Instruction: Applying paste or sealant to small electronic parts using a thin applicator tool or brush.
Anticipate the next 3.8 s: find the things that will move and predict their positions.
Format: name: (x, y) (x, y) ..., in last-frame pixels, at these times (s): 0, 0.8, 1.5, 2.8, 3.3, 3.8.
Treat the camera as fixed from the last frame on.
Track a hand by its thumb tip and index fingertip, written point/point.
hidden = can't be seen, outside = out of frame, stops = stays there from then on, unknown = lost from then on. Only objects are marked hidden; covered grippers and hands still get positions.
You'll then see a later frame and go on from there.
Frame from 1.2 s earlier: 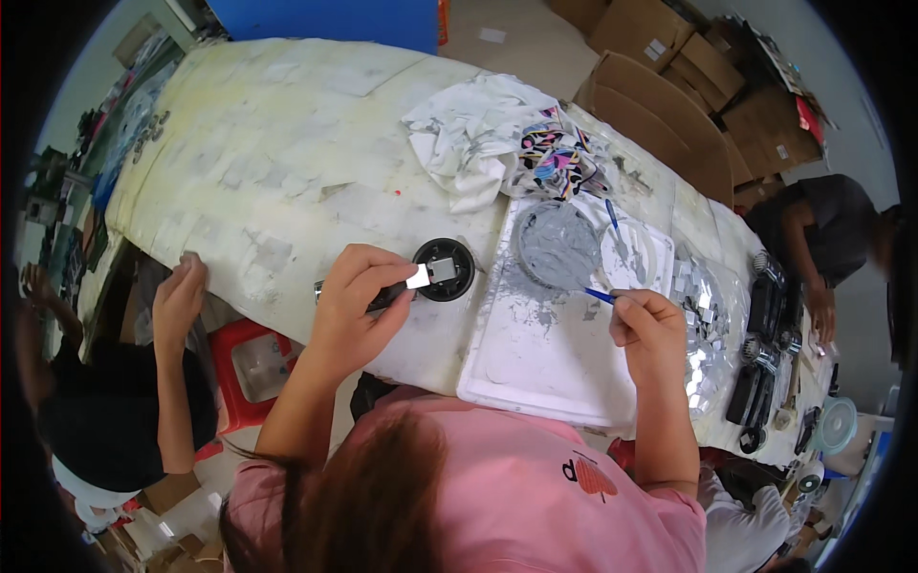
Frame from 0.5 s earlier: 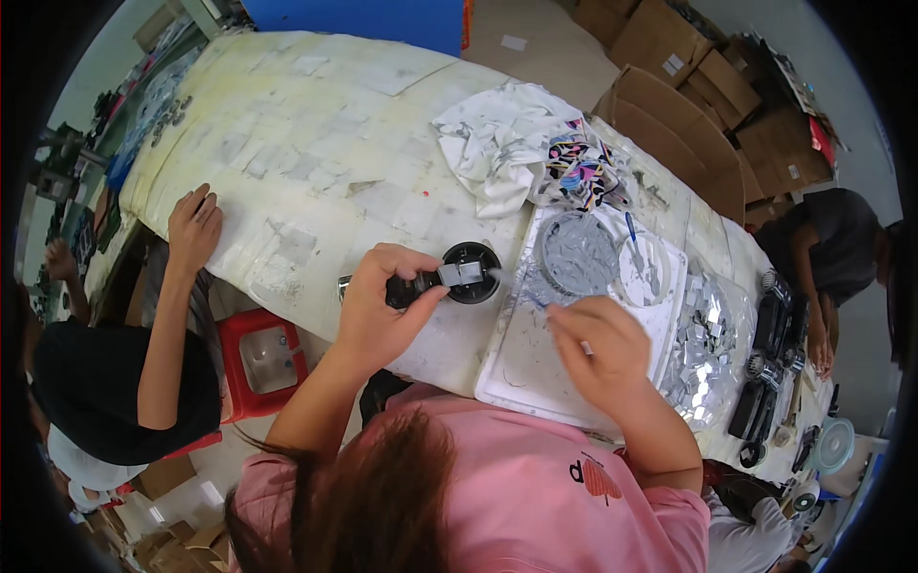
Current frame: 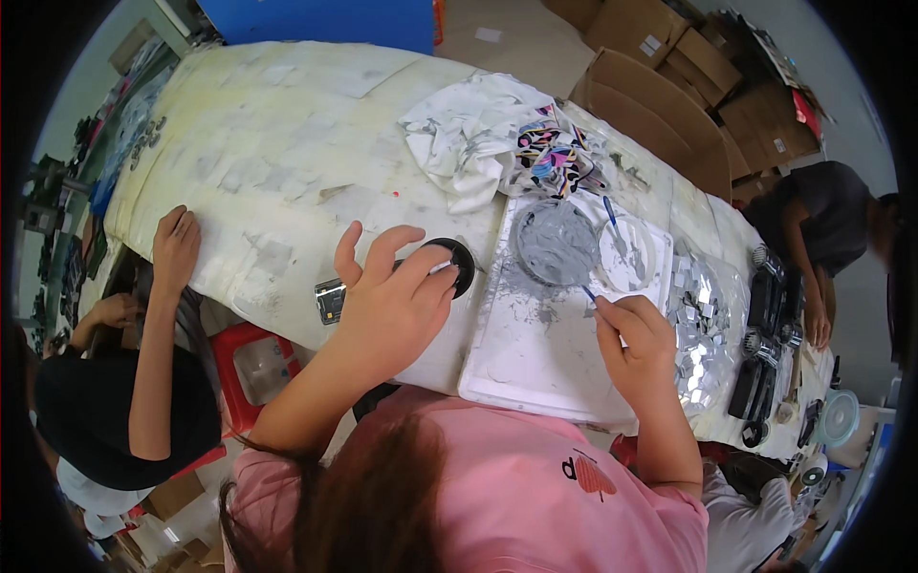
blue-handled spatula: (588, 292) (592, 299) (596, 295) (574, 288) (564, 285) (564, 285)
black round-headed device housing: (412, 281) (411, 285) (413, 286) (412, 277) (324, 217) (288, 204)
small square plate: hidden hidden hidden (402, 285) (343, 250) (281, 212)
black round-headed device housing: (763, 288) (763, 288) (763, 288) (763, 288) (768, 282) (769, 262)
left hand: (440, 292)/(447, 280) (416, 317)/(410, 262) (432, 311)/(427, 256) (400, 301)/(397, 243) (304, 225)/(269, 182) (337, 259)/(323, 221)
right hand: (601, 316)/(602, 303) (620, 302)/(613, 299) (611, 320)/(611, 306) (576, 324)/(580, 296) (750, 304)/(775, 292) (760, 281)/(777, 270)

